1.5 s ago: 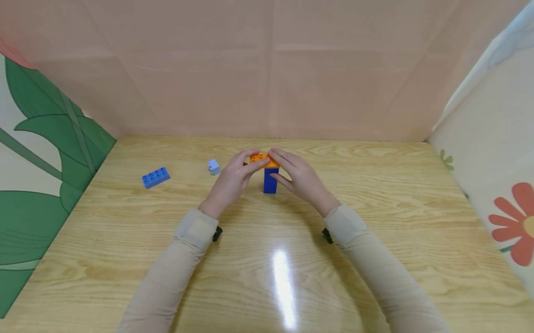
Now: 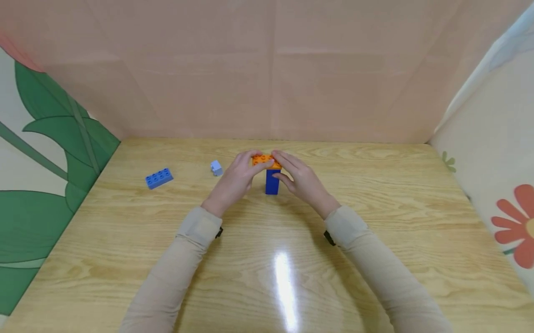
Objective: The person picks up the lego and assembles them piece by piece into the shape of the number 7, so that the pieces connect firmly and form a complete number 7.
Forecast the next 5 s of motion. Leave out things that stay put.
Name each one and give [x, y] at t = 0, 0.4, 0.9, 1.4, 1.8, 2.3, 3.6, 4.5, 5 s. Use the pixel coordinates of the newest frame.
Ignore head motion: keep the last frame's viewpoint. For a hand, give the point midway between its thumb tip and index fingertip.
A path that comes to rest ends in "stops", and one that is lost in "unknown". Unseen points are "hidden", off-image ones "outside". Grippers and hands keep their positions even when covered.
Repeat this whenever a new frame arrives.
small yellow lego plate: hidden hidden hidden hidden hidden hidden [232, 183] [232, 184] [233, 166]
left hand: [272, 167] [272, 167] [273, 166] [274, 166] [274, 166] [275, 167] [243, 181] [246, 184] [245, 166]

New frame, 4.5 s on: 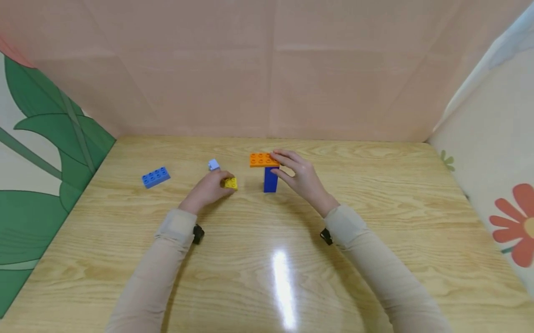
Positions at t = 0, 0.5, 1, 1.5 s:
small yellow lego plate: [230, 183] [230, 165] [234, 160] [239, 161]
left hand: [244, 183] [243, 165] [246, 161] [250, 160]
right hand: [281, 163] [280, 161] [275, 158] [264, 155]

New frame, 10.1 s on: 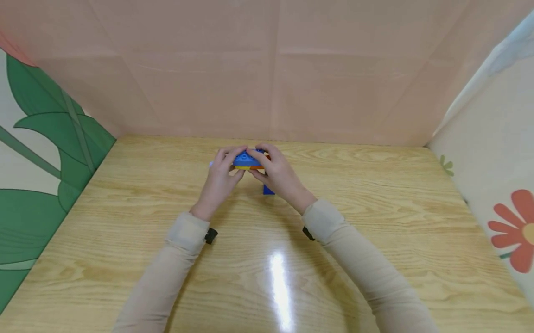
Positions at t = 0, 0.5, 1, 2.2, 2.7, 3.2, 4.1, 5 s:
long blue lego brick: [247, 159] [249, 160] [253, 159] [254, 159] stops
left hand: [255, 159] [255, 158] [258, 161] [260, 162] [261, 163] [263, 161] [266, 160] [268, 159]
right hand: [259, 161] [265, 159] [270, 159] [269, 161] [269, 162] [269, 161] stops

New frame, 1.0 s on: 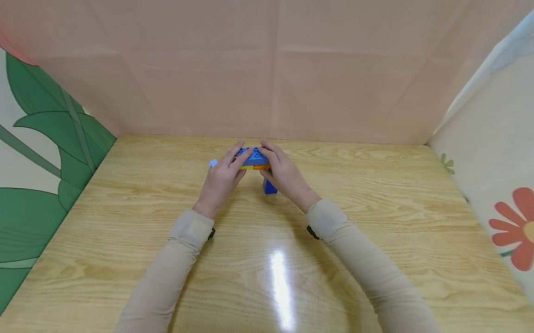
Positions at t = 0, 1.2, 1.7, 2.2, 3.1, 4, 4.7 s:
left hand: [258, 159] [260, 161] [261, 162] [263, 159] [266, 158] stops

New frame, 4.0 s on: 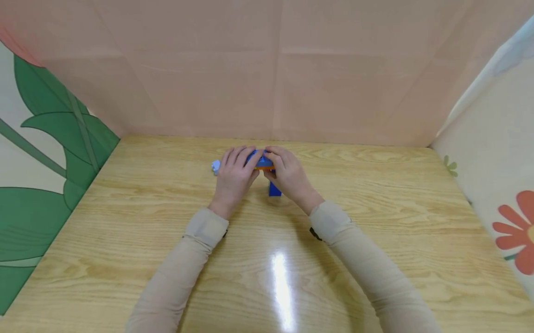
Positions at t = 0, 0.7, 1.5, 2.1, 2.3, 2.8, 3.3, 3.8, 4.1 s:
orange lego plate: [265, 168] [269, 167] [275, 166] [269, 170] [269, 170] [270, 169] [276, 166] stops
left hand: [270, 159] [270, 160] [271, 161] [271, 161] [272, 163] [272, 162] [269, 163] [268, 162] [255, 156]
right hand: [275, 161] [274, 163] [276, 161] [276, 164] [276, 164] [275, 165] [283, 161] [291, 164] [294, 164]

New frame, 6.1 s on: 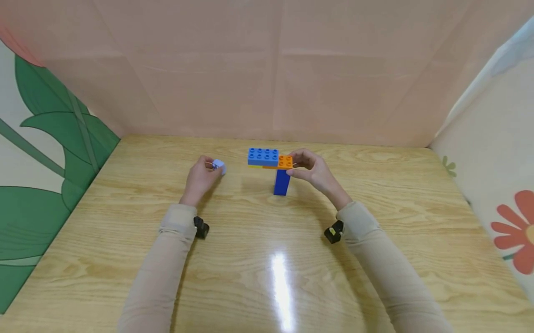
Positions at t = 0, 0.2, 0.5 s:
small light blue lego brick: [219, 166] [218, 162] [215, 151]
left hand: [227, 165] [226, 157] [223, 146]

